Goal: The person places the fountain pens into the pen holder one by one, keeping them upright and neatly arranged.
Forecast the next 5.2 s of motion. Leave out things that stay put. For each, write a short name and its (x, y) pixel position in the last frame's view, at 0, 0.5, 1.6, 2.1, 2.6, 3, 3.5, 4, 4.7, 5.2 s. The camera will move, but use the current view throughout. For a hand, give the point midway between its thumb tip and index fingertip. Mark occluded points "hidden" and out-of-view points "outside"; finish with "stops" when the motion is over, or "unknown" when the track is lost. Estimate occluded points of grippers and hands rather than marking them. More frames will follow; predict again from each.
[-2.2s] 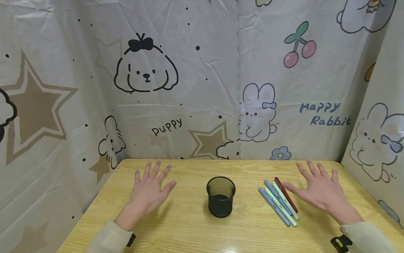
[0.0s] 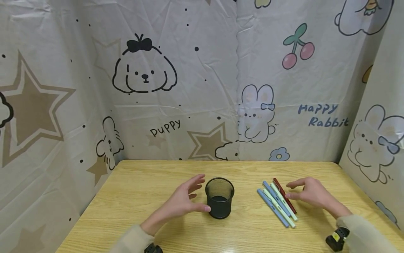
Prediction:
dark red fountain pen: (285, 196) (285, 196) (292, 196) (293, 197) (294, 198) (294, 199) (294, 198) (297, 198) (290, 193) (274, 189)
left hand: (207, 188) (212, 190) (214, 189) (215, 189) stops
right hand: (282, 188) (281, 191) (287, 193) (288, 194) (289, 196) (287, 196) (287, 197) (289, 196) (284, 190) (270, 186)

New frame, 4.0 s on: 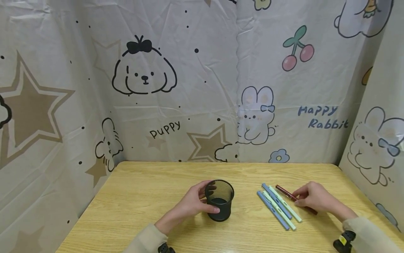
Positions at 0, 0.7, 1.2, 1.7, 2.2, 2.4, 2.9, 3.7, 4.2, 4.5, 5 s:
dark red fountain pen: (297, 200) (290, 195) (274, 191) (264, 189) (258, 187) (254, 186) (246, 179) (229, 177) (224, 181) (222, 185) (220, 187)
right hand: (289, 198) (285, 192) (270, 188) (261, 188) (253, 187) (250, 186) (242, 180) (225, 178) (221, 181) (219, 183) (218, 185)

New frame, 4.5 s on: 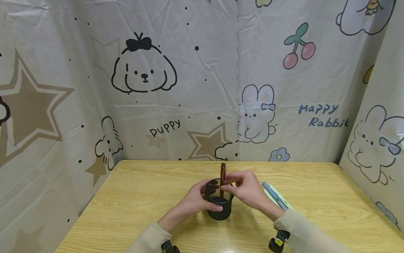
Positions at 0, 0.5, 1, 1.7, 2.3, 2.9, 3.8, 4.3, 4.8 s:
dark red fountain pen: (223, 183) (221, 185) (220, 186) (218, 193) stops
right hand: (220, 182) (218, 184) (217, 184) (238, 179) (261, 182) (275, 188) (280, 196) stops

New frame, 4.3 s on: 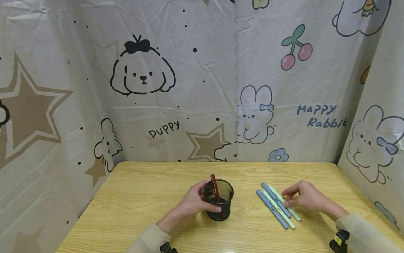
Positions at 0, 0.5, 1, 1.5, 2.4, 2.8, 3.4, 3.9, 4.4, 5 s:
pale green fountain pen: (285, 202) (286, 202) (289, 203) (289, 203) (291, 203) (291, 203) (292, 204) (294, 203) (293, 200) (283, 194)
right hand: (279, 198) (280, 199) (283, 200) (283, 200) (284, 201) (283, 201) (284, 202) (286, 201) (286, 197) (278, 192)

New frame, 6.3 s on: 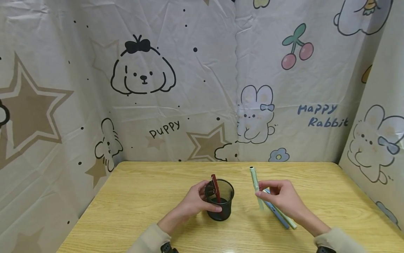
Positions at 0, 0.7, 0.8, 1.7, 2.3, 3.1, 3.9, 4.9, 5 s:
pale green fountain pen: (257, 188) (239, 180) (237, 179) (226, 181) (221, 186) (218, 190) (215, 195) stops
right hand: (254, 187) (236, 181) (234, 180) (223, 181) (217, 185) (215, 188) (239, 185) (271, 194) (273, 195)

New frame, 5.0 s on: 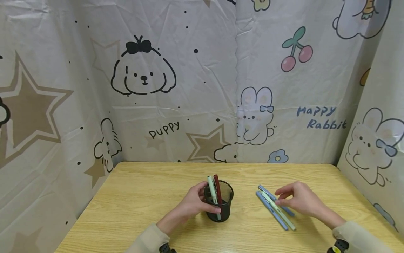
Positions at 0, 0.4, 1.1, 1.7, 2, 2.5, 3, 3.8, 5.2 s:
blue fountain pen: (276, 200) (276, 200) (276, 200) (282, 202) (282, 202) (284, 203) (284, 203) (285, 203) (277, 195)
right hand: (272, 196) (275, 198) (274, 199) (278, 202) (276, 200) (278, 202) (277, 202) (280, 201) (272, 192)

